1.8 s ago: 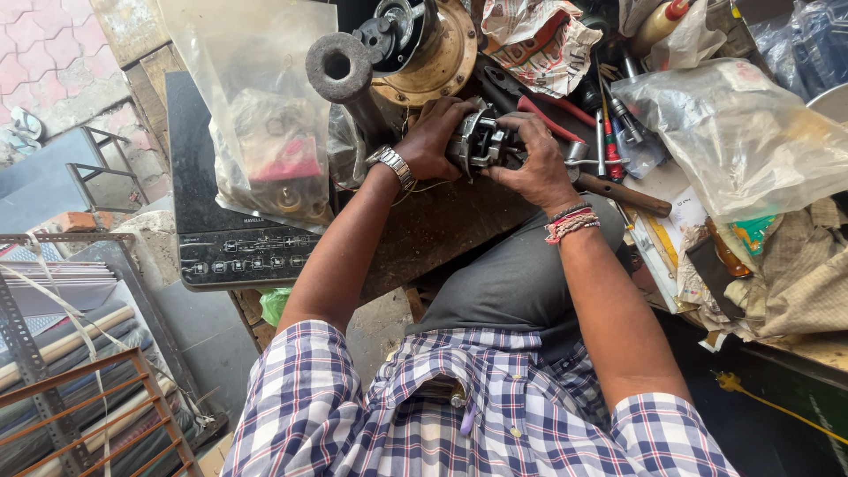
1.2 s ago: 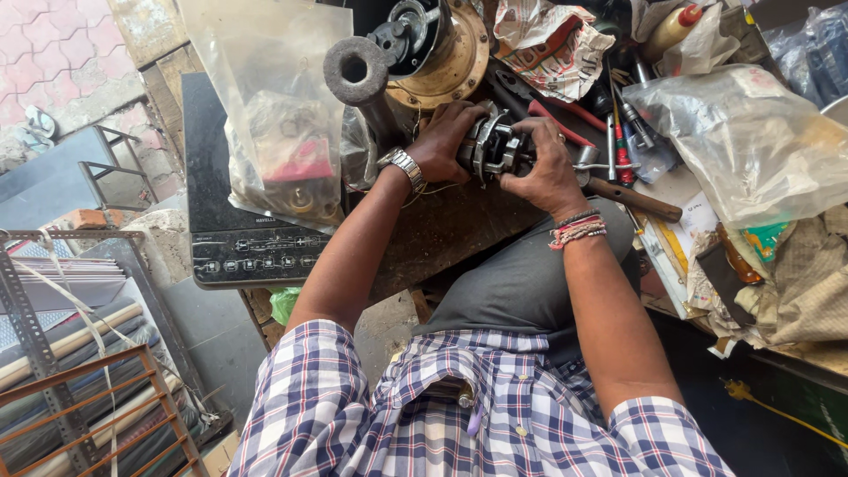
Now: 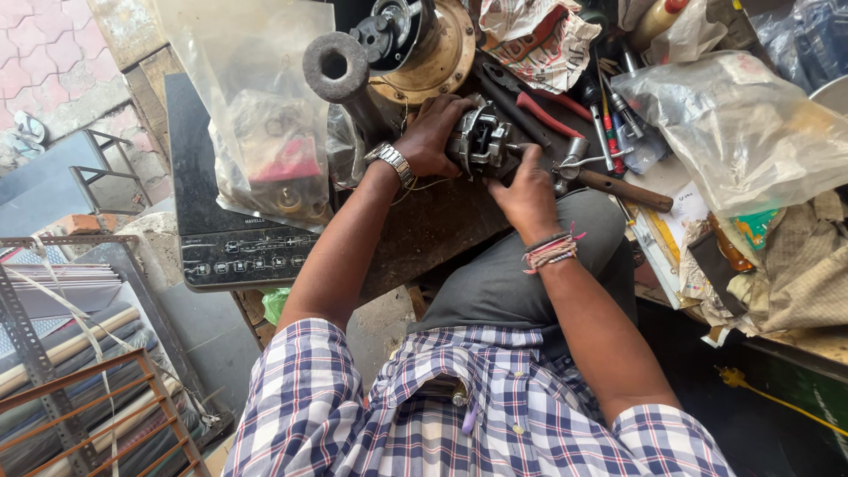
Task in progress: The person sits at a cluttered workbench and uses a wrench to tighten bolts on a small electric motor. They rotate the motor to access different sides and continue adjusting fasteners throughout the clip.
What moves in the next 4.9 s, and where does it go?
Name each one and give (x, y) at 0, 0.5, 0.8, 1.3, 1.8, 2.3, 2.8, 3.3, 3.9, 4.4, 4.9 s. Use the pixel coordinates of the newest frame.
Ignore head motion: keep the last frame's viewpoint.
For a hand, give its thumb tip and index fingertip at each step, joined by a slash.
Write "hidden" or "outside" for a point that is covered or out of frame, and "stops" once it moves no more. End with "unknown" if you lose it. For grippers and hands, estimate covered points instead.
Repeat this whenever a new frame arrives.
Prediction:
right hand: (486, 175)/(524, 147) (476, 167)/(507, 155) (476, 168)/(504, 156) (475, 168)/(504, 155) (476, 167)/(500, 158) (474, 168)/(500, 158) (474, 169)/(503, 155) (474, 170)/(498, 158) (478, 167)/(506, 153) (478, 168)/(504, 153) (489, 173)/(514, 151)

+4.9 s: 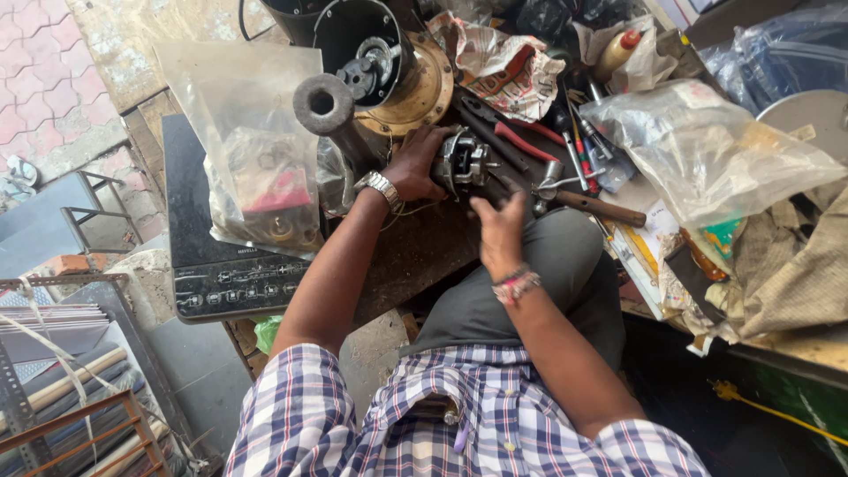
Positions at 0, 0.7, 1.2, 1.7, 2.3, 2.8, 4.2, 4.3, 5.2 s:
silver T-handle socket wrench: (578, 166) (571, 161) (512, 198) (493, 196) (507, 194) (505, 184) (491, 195) stops
right hand: (476, 199)/(498, 178) (588, 151)/(598, 158) (516, 184)/(519, 184) (507, 183)/(506, 179) (529, 198)/(537, 177) (515, 206)/(526, 160) (512, 201)/(502, 186) (512, 199)/(504, 183) (520, 200)/(504, 191)

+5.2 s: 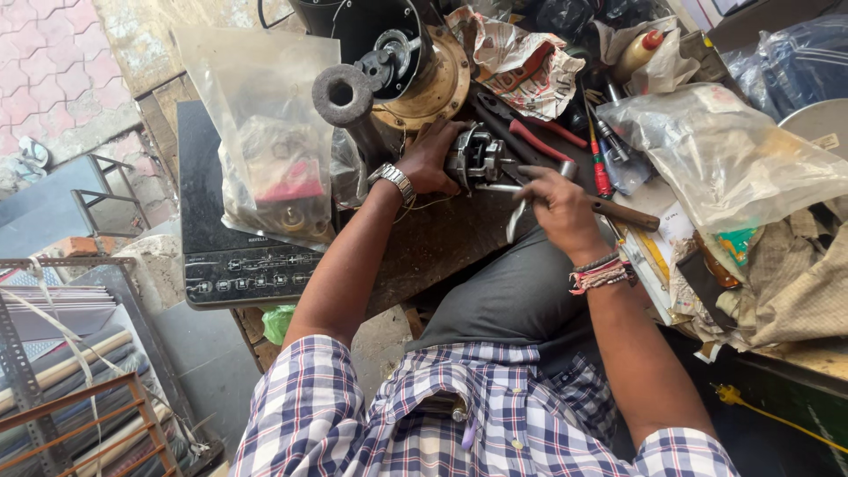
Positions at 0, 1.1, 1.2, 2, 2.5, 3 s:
silver T-handle socket wrench: (511, 189) (592, 167) stops
right hand: (535, 196)/(519, 186) (486, 192)/(504, 124) (486, 187)/(503, 119) (489, 194)/(504, 185) (477, 184)/(503, 175) (478, 184)/(501, 177)

